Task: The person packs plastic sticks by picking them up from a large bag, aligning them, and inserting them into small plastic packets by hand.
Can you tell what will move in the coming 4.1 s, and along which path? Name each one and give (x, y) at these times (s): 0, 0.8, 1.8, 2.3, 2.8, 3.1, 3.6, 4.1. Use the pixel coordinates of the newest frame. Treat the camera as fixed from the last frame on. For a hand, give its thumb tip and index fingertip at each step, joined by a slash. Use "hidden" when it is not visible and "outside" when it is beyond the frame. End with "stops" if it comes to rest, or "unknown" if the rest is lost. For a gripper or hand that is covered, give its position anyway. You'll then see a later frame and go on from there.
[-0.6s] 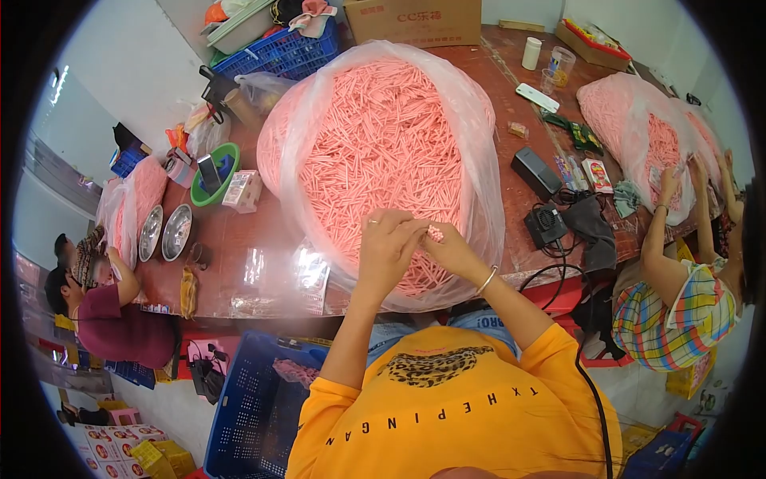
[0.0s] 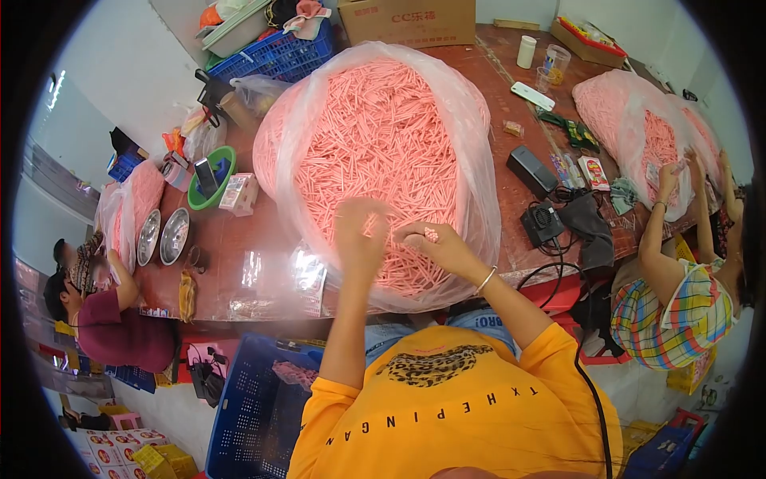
small clear packet of pink sticks: (429, 238) (427, 258) (418, 252) (399, 244) (406, 246) (412, 249) (399, 241) (445, 273)
left hand: (392, 214)/(387, 204) (419, 242)/(424, 233) (399, 236)/(406, 227) (379, 233)/(385, 223) (387, 235)/(393, 225) (394, 237)/(400, 226) (385, 231)/(400, 224) (432, 284)/(440, 270)
right hand: (411, 238)/(401, 233) (427, 205)/(398, 219) (440, 203)/(425, 205) (450, 185)/(439, 192) (436, 193)/(430, 196) (435, 180)/(425, 180) (407, 230)/(409, 220) (432, 230)/(436, 232)

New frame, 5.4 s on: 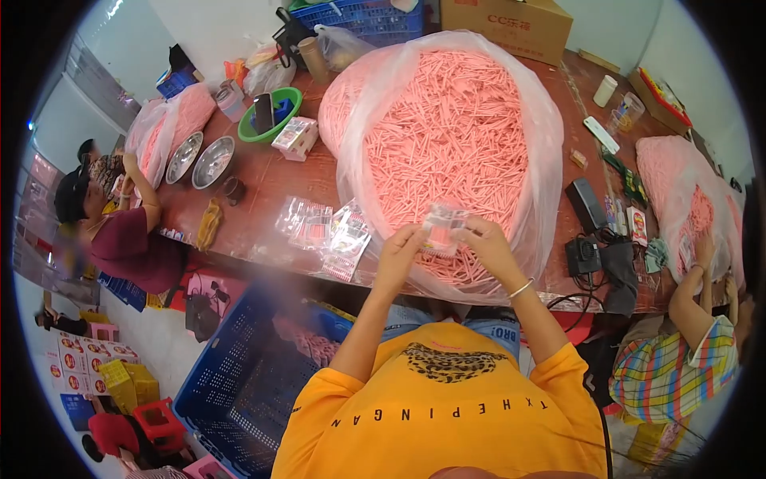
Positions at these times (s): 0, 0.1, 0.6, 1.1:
small clear packet of pink sticks: (442, 231) (441, 229) (433, 233) (378, 227)
left hand: (423, 232)/(429, 232) (420, 230)/(426, 229) (426, 234)/(431, 229) (369, 228)/(373, 235)

